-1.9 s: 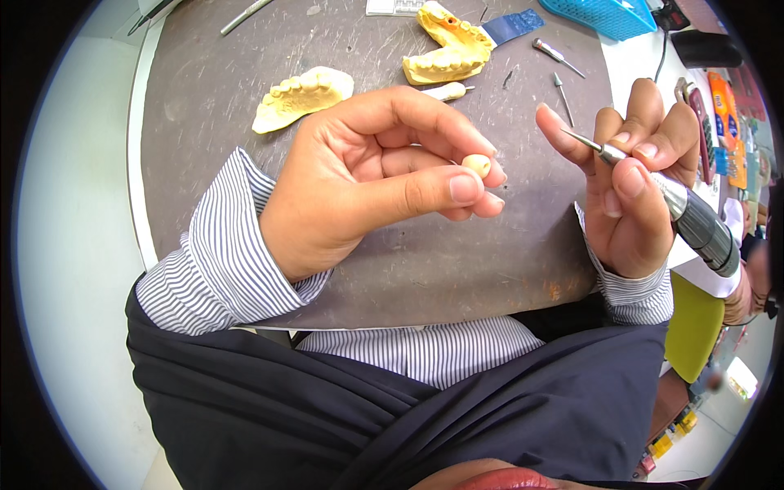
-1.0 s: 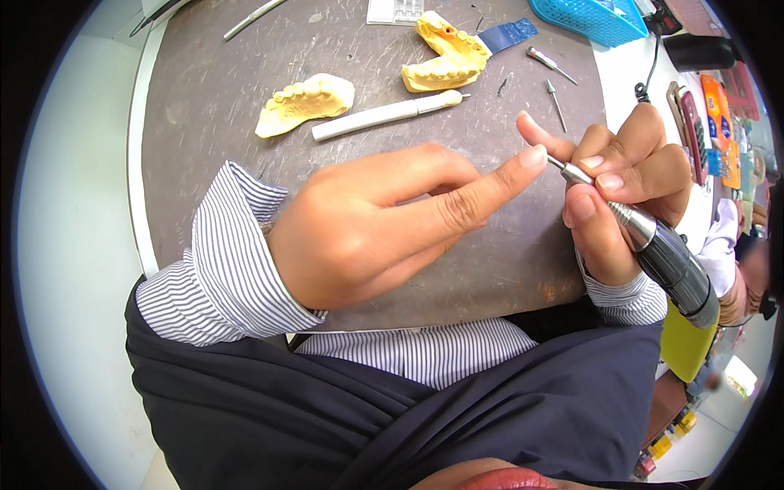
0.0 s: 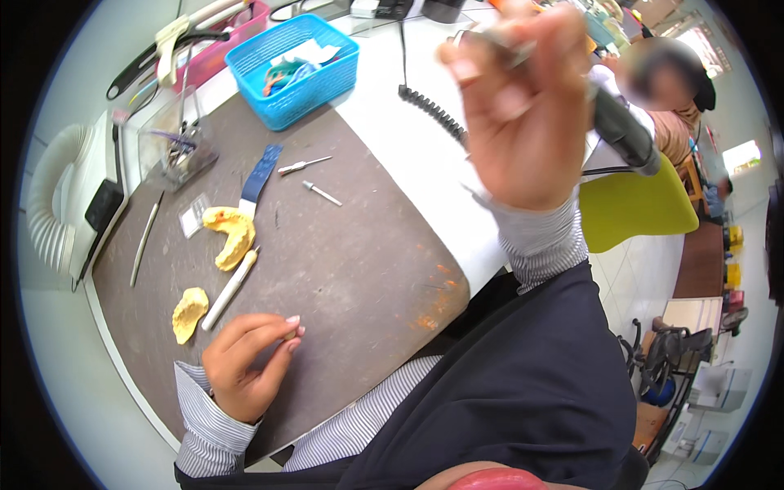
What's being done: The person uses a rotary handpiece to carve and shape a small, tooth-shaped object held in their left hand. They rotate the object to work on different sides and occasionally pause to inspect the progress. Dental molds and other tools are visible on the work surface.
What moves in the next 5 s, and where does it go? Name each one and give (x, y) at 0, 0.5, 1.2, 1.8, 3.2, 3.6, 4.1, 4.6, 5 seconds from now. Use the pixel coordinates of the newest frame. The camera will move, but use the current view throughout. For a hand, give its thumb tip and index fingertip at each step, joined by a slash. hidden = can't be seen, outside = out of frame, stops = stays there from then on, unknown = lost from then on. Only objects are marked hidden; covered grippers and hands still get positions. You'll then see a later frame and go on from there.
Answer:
small cream tooth crown: hidden hidden hidden hidden (252, 315) (267, 305) (259, 311) (263, 313) (267, 312)
black and silver rotary handpiece: (600, 110) (618, 109) (617, 122) (629, 137) hidden (307, 258) (312, 299) (324, 322) (325, 324)
left hand: (288, 341)/(289, 323) (296, 327)/(299, 313) (308, 338)/(311, 320) (283, 335)/(287, 318) (251, 331)/(252, 300) (261, 322)/(275, 289) (246, 315)/(263, 294) (254, 324)/(265, 298) (257, 322)/(264, 296)
right hand: (545, 33)/(534, 47) (616, 64)/(613, 67) (613, 80)/(605, 83) (634, 95)/(620, 104) (695, 46)/(607, 8) (299, 306)/(312, 246) (300, 320)/(303, 299) (301, 327)/(305, 319) (301, 325)/(302, 319)

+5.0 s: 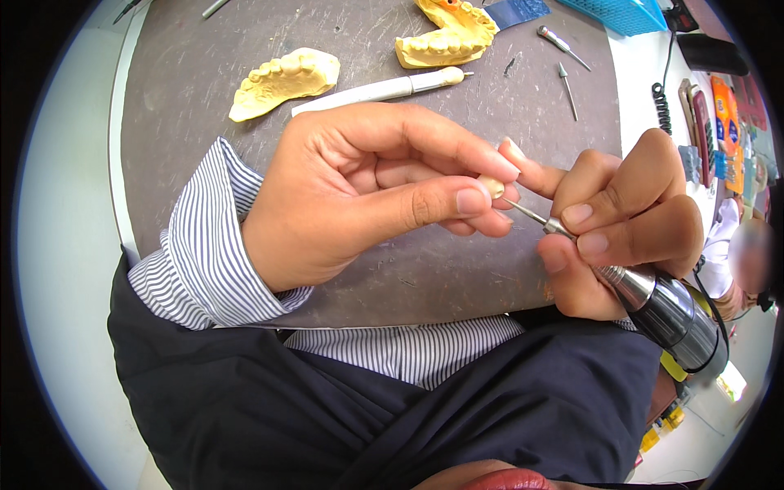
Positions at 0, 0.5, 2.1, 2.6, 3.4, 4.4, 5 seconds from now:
small cream tooth crown: (491, 187) (484, 184) (436, 191) (466, 173) (478, 167) (466, 182) (451, 183)
black and silver rotary handpiece: (637, 288) (629, 282) hidden (673, 263) (646, 278) (607, 286) (589, 286)
left hand: (466, 193)/(493, 161) (458, 197)/(486, 162) (413, 202)/(438, 168) (447, 171)/(476, 145) (456, 161)/(488, 136) (443, 190)/(457, 160) (427, 194)/(441, 161)

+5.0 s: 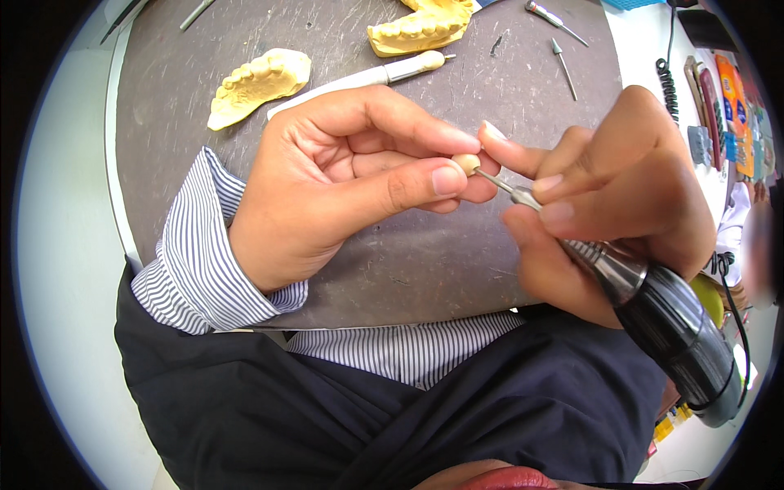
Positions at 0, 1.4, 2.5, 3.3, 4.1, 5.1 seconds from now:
small cream tooth crown: (467, 164) (529, 162) (470, 174) (452, 179) (447, 180) (450, 164)
black and silver rotary handpiece: (626, 277) (697, 267) (631, 279) (597, 287) (582, 294) (693, 256)
left hand: (441, 177)/(455, 140) (505, 167)/(522, 129) (443, 168)/(469, 146) (431, 180)/(448, 157) (421, 189)/(440, 157) (428, 156)/(454, 136)
right hand: (513, 218)/(556, 224) (590, 231)/(658, 228) (505, 222)/(572, 229) (446, 169)/(479, 166) (451, 168)/(481, 167) (583, 203)/(657, 203)

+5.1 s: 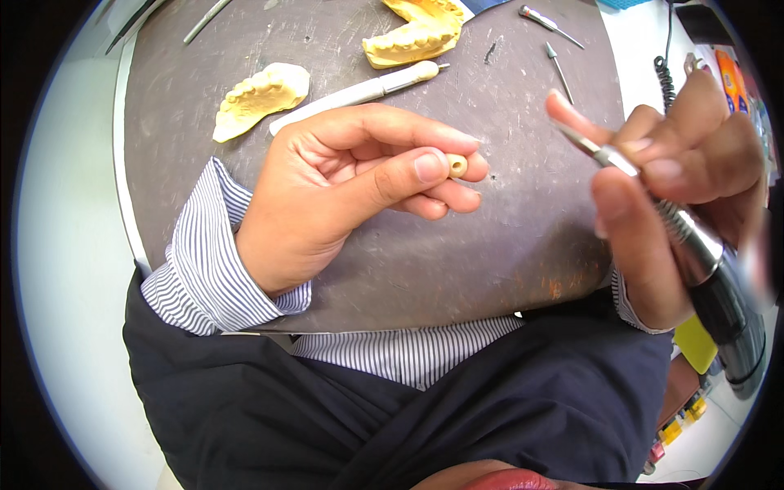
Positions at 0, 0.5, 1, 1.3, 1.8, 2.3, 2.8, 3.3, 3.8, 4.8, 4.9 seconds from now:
small cream tooth crown: (456, 165) (523, 157) (512, 167) (490, 170) (463, 170) (491, 169) (482, 171) (470, 172) (456, 174) (491, 313) (490, 323)
black and silver rotary handpiece: (696, 249) (732, 250) (682, 273) (648, 285) (661, 264) (678, 256) (655, 279) (624, 286) (602, 285) (697, 261) (696, 262)
left hand: (434, 158)/(459, 138) (500, 148)/(525, 122) (484, 164)/(509, 137) (464, 170)/(488, 143) (439, 158)/(465, 141) (466, 138)/(495, 142) (458, 158)/(485, 146) (437, 172)/(470, 148) (425, 178)/(456, 150) (447, 335)/(495, 296) (442, 339)/(491, 305)
right hand: (586, 200)/(658, 196) (654, 202)/(714, 206) (567, 235)/(635, 231) (536, 234)/(598, 232) (556, 213)/(613, 208) (578, 221)/(636, 211) (534, 230)/(599, 235) (509, 239)/(551, 228) (493, 233)/(521, 228) (627, 198)/(681, 206) (626, 200)/(676, 206)

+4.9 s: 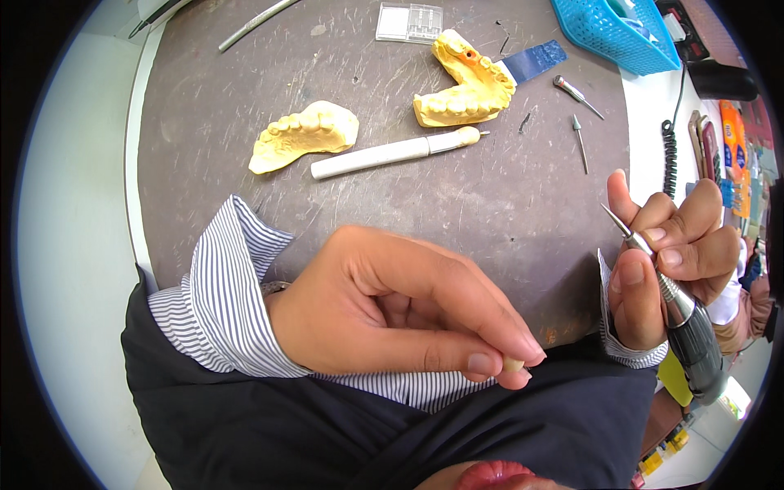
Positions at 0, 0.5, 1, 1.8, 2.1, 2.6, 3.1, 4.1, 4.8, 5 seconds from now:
small cream tooth crown: (513, 364) (522, 360) (479, 248) (484, 229) (492, 240) (501, 243) (537, 235) (566, 232) (572, 236) (574, 237)
black and silver rotary handpiece: (680, 309) (682, 288) (657, 276) (658, 293) (632, 315) (632, 322) (662, 312) (680, 306) stops
left hand: (471, 377)/(517, 351) (481, 364)/(524, 339) (452, 234)/(487, 224) (470, 245)/(496, 203) (475, 257)/(496, 210) (481, 262)/(505, 223) (519, 251)/(542, 210) (562, 250)/(568, 205) (565, 251)/(572, 211) (565, 252)/(574, 212)
right hand: (626, 259)/(667, 264) (626, 233)/(667, 239) (594, 217)/(636, 222) (591, 253)/(640, 248) (548, 291)/(606, 287) (539, 290)/(593, 292) (578, 277)/(624, 277) (597, 277)/(654, 278) (592, 244)/(645, 246) (592, 220)/(635, 216)

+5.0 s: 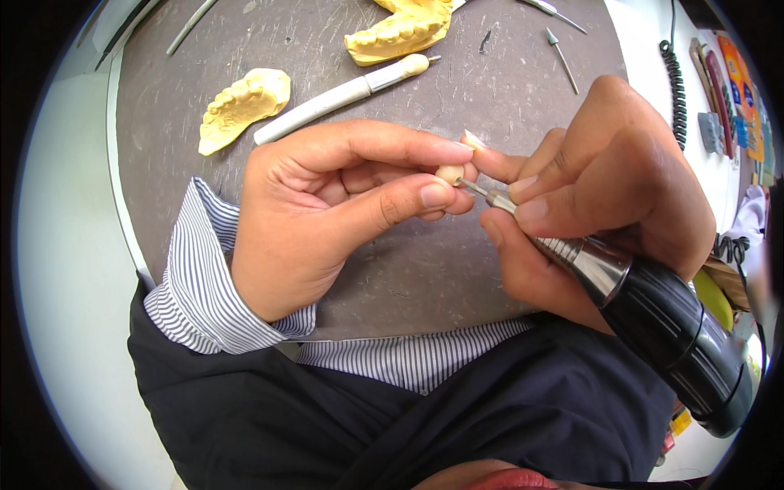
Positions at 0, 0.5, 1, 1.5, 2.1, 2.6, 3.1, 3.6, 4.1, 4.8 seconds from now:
small cream tooth crown: (450, 175) (442, 167) (406, 137) (327, 161) (332, 192) (336, 182) (330, 181) (329, 176) (324, 187) (323, 184)
black and silver rotary handpiece: (608, 278) (596, 256) (637, 200) (518, 219) (551, 226) (566, 225) (553, 239) (534, 257) (519, 250) (502, 247)
left hand: (436, 192)/(449, 145) (429, 184)/(442, 135) (390, 144)/(417, 109) (305, 169)/(339, 137) (313, 218)/(331, 162) (314, 202)/(347, 156) (308, 194)/(346, 148) (305, 178)/(342, 148) (301, 184)/(333, 159) (293, 174)/(346, 149)
right hand: (478, 155)/(499, 133) (486, 122)/(501, 98) (544, 150)/(605, 143) (427, 157)/(480, 146) (438, 168)/(514, 151) (454, 170)/(530, 156) (440, 189)/(513, 171) (419, 211)/(502, 192) (406, 202)/(491, 181) (391, 204)/(478, 184)

